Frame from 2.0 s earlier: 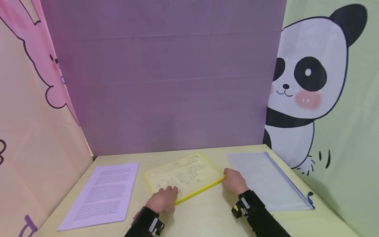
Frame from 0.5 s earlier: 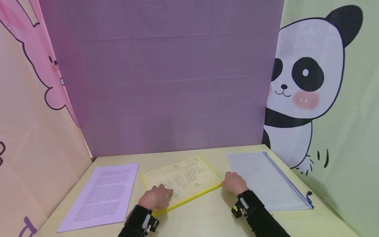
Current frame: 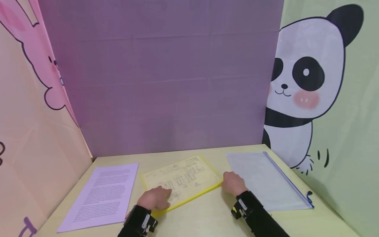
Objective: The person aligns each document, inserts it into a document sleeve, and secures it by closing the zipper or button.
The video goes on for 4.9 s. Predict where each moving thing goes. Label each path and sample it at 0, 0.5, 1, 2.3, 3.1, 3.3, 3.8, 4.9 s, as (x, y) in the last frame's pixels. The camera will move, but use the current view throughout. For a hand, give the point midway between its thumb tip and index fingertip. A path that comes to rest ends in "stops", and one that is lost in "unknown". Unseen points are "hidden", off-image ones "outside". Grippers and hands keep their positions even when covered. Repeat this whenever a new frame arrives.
right hand: (226, 183) (226, 184) (222, 184) (220, 186) (216, 188) (216, 187) (215, 188) (213, 189)

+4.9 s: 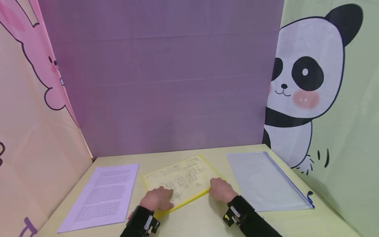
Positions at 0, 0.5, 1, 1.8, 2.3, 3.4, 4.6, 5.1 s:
left hand: (174, 200) (173, 200) (174, 200) (174, 200) (174, 201) (179, 203) (193, 205) (194, 205)
right hand: (213, 189) (211, 190) (209, 192) (207, 194) (206, 195) (212, 187) (208, 177) (207, 175)

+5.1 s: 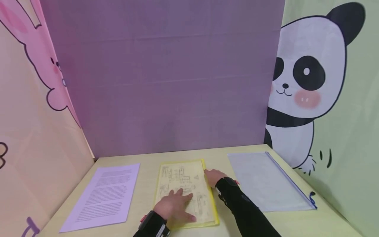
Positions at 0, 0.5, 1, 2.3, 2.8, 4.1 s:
right hand: (208, 177) (207, 177) (208, 178) (208, 180) (209, 183) (209, 187)

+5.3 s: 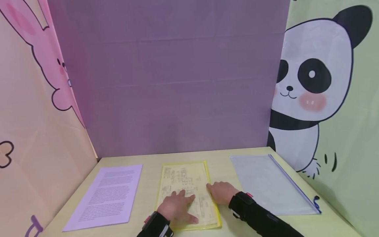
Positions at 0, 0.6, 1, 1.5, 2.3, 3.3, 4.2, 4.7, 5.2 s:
yellow zip sleeve with document: (187, 192) (187, 192) (187, 192) (187, 192) (187, 190) (185, 182) stops
left hand: (197, 209) (197, 208) (197, 208) (197, 209) (196, 205) (193, 200) stops
right hand: (213, 193) (213, 196) (214, 198) (214, 202) (216, 202) (212, 190) (214, 194) (215, 198) (214, 202)

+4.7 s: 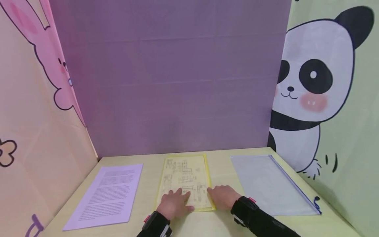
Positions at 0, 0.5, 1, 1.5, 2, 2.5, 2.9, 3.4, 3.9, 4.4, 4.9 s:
right hand: (215, 198) (215, 202) (216, 204) (216, 208) (217, 211) (218, 212) (221, 211) (220, 208) (210, 200) (200, 205) (198, 202)

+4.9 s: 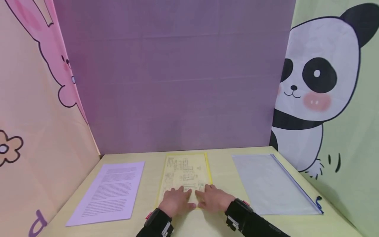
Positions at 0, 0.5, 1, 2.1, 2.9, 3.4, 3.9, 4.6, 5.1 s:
yellow zip sleeve with document: (187, 180) (189, 180) (199, 180) (212, 181) stops
clear sleeve with blue zipper: (272, 182) (272, 182) (272, 182) (272, 182) (272, 182) (273, 184) (271, 178) (259, 144) (226, 146)
left hand: (194, 198) (194, 199) (203, 200) (216, 203) (217, 202) (217, 202) (217, 202) (218, 191) (206, 158)
right hand: (198, 199) (200, 200) (212, 200) (230, 199) (282, 180) (292, 189) (292, 166) (278, 141) (249, 146)

